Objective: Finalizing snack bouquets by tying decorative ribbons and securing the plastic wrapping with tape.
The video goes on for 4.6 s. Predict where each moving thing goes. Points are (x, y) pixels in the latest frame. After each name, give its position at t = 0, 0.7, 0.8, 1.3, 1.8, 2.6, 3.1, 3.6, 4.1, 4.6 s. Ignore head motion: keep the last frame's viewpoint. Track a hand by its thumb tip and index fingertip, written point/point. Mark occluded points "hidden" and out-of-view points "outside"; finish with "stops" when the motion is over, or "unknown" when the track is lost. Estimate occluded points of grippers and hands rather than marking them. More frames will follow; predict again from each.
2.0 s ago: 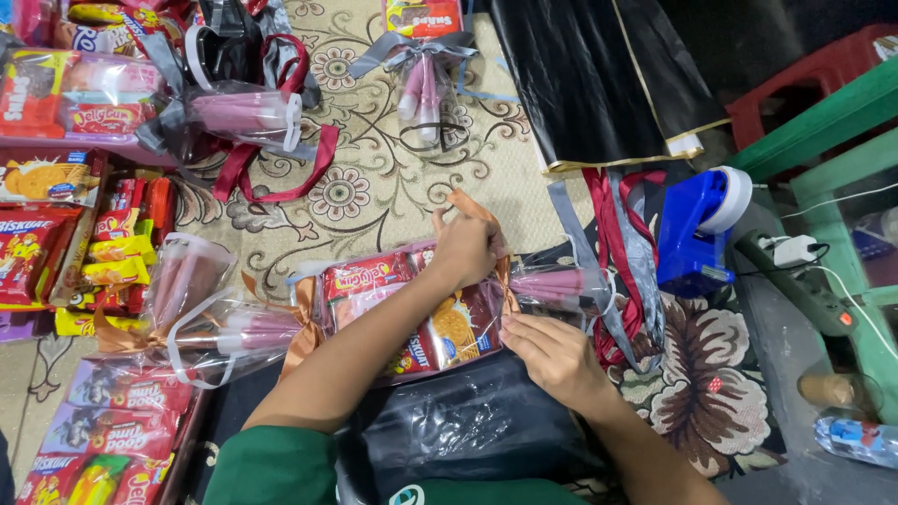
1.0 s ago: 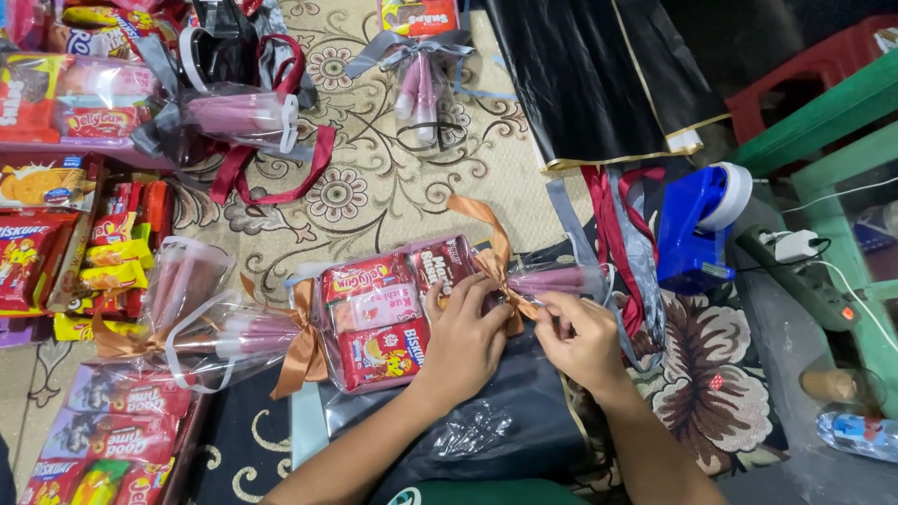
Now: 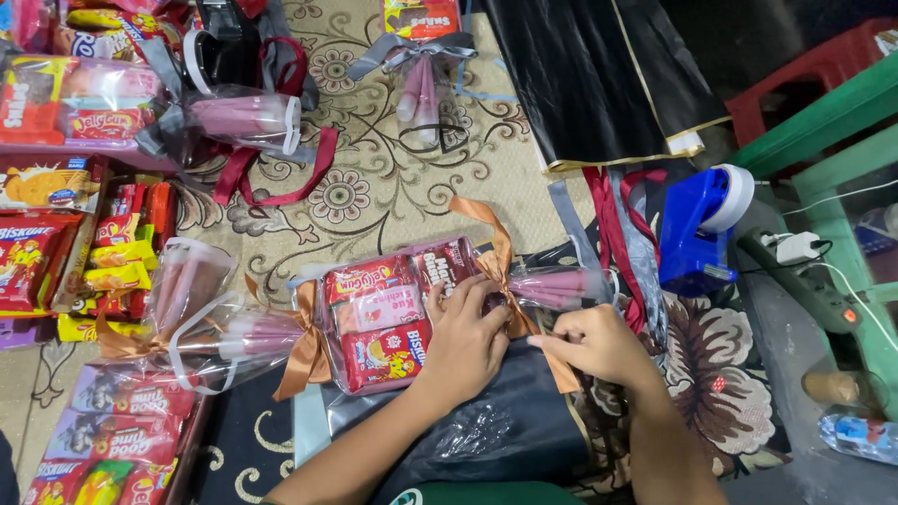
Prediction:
right hand: (546, 336)/(567, 351) (516, 273)/(508, 274) (519, 270)/(511, 275) (508, 278)/(510, 272) (523, 263)/(513, 260) (484, 256)/(481, 237) (487, 265)/(492, 266) (487, 269)/(497, 273) (491, 259)/(504, 266) (492, 257)/(504, 262)

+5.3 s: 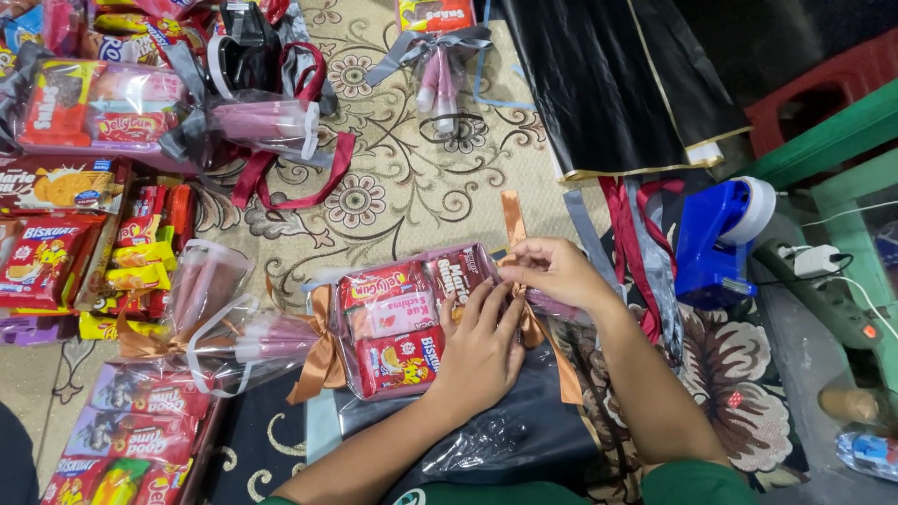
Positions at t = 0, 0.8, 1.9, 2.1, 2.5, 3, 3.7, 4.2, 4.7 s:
left hand: (518, 341)/(519, 297) (517, 339)/(514, 296) (510, 335)/(516, 304) (510, 336)/(516, 309) (506, 326)/(498, 282) (513, 278)/(497, 258) (519, 270)/(510, 268) (516, 269)/(505, 271) (515, 268)/(504, 273)
right hand: (500, 273)/(501, 262) (507, 260)/(511, 263) (509, 259)/(514, 262) (508, 258)/(514, 260) (517, 256)/(520, 228) (531, 351)/(514, 308) (541, 328)/(530, 326) (547, 345)/(552, 325) (557, 336)/(546, 324)

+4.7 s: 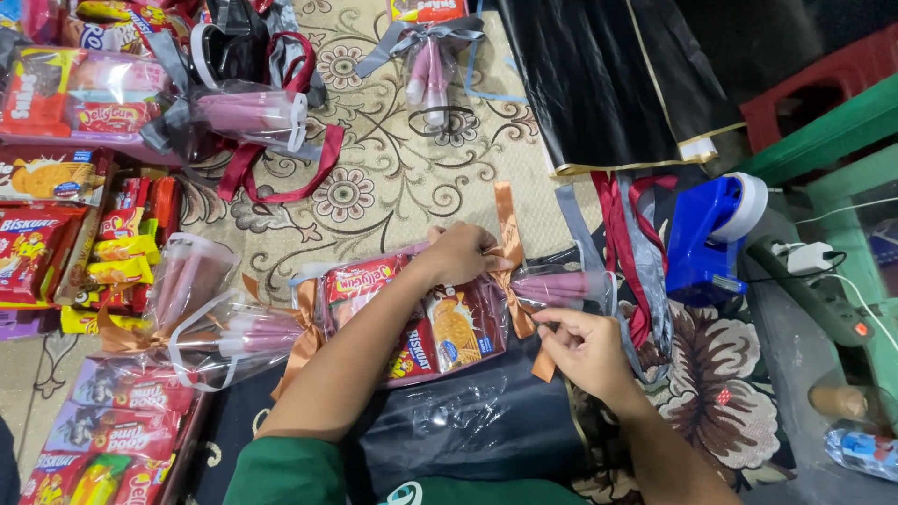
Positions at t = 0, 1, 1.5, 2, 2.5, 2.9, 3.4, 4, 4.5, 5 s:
left hand: (504, 264)/(493, 268) (503, 264)/(492, 270) (504, 265)/(492, 269) (506, 265)/(494, 269) (494, 239)/(487, 243) (484, 259)/(488, 247) (490, 263)/(495, 254) (494, 263)/(502, 253) (488, 241)/(503, 240) (503, 267)/(484, 263)
right hand: (545, 333)/(533, 321) (534, 333)/(524, 324) (520, 337)/(516, 330) (515, 335)/(517, 343) (519, 335)/(519, 341) (519, 337)/(518, 345) (516, 334)/(517, 345) (514, 334)/(514, 350) (517, 336)/(519, 340) (519, 327)/(531, 322)

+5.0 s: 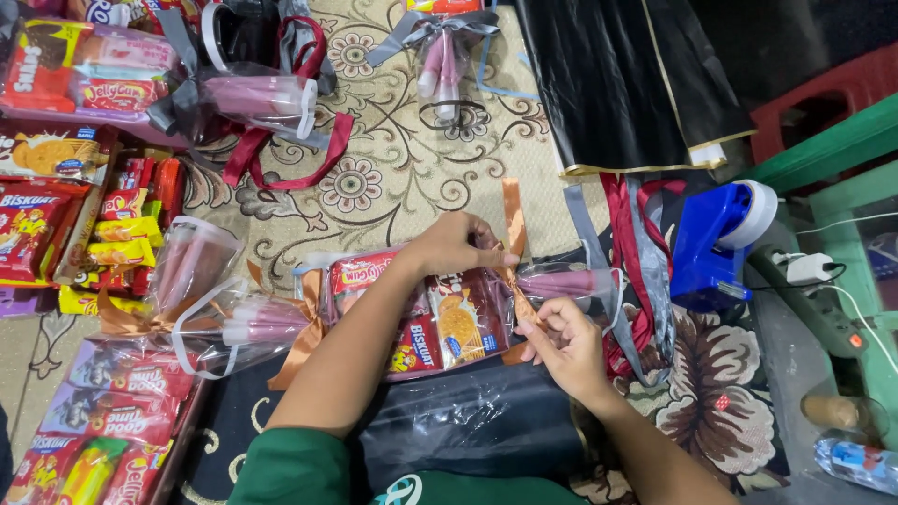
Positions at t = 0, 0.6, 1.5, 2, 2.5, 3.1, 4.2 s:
left hand: (511, 264)/(490, 259) (516, 260)/(507, 255) (505, 266)/(505, 250) (520, 342)/(525, 313) (535, 310)/(532, 298) (546, 307)/(526, 297) (540, 293)/(527, 291)
right hand: (523, 325)/(536, 320) (527, 328)/(530, 326) (546, 325)/(552, 326) (529, 326)/(535, 321) (619, 284)/(625, 296) (605, 294)/(615, 300) (598, 278)/(608, 284)

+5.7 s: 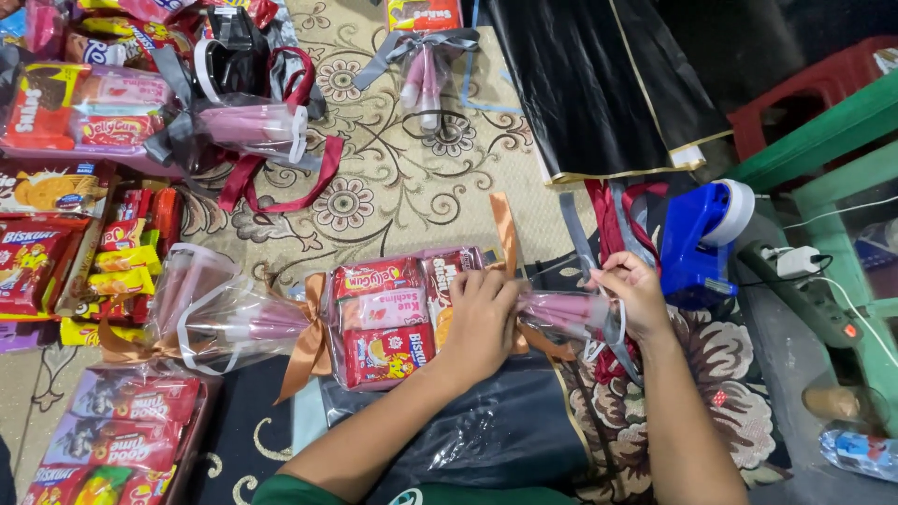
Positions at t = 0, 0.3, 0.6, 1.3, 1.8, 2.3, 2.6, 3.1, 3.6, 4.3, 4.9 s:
cellophane-wrapped snack bouquet: (417, 317) (416, 317) (415, 316) (417, 316) (418, 317) (418, 319) (416, 321) (414, 323) (418, 320) (443, 327) (495, 317)
orange satin ribbon: (514, 300) (514, 301) (513, 300) (515, 301) (517, 302) (511, 303) (511, 303) (511, 303) (511, 303) (543, 353) (533, 407)
left hand: (522, 305)/(526, 291) (524, 296)/(519, 291) (523, 296)/(519, 294) (520, 308)/(539, 300) (521, 307)/(535, 299) (517, 393)/(525, 360) (470, 431)/(473, 416) (470, 429)/(467, 418) (454, 411)/(453, 406) (459, 416)/(455, 405) (460, 419)/(438, 362)
right hand: (592, 269)/(605, 264) (595, 291)/(601, 281) (600, 267)/(617, 264) (595, 265)/(599, 253) (599, 269)/(603, 257) (587, 275)/(586, 265) (528, 278)/(521, 264) (395, 280)/(407, 247) (396, 279)/(414, 257) (428, 293)/(442, 273) (524, 288)/(522, 284)

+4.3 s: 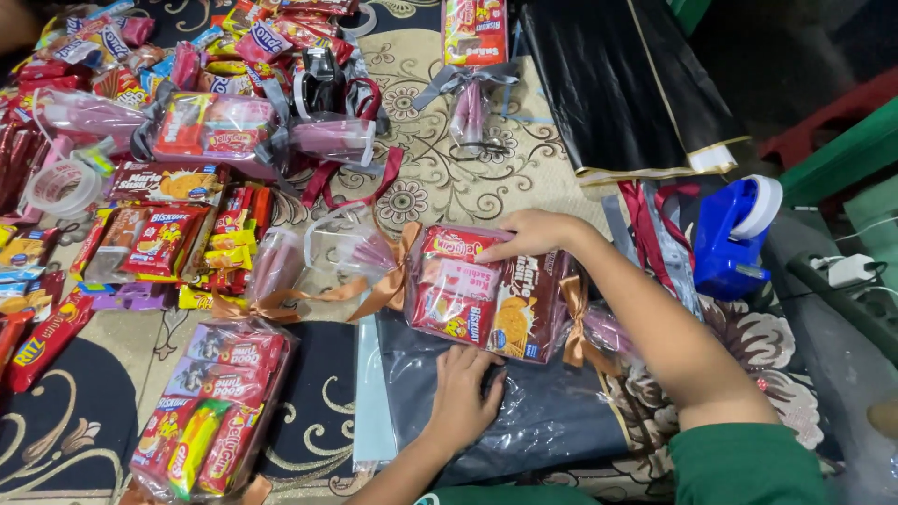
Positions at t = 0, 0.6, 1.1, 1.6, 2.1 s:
cellophane-wrapped snack bouquet: (490, 292) (535, 287) (543, 294) stops
orange satin ribbon: (578, 317) (570, 371) (549, 382) stops
left hand: (502, 375)/(499, 365) (503, 368)/(484, 321) stops
right hand: (478, 257)/(488, 250) (561, 258)/(560, 261) (580, 282)/(580, 278) (574, 279)/(575, 286) (569, 282)/(574, 295)

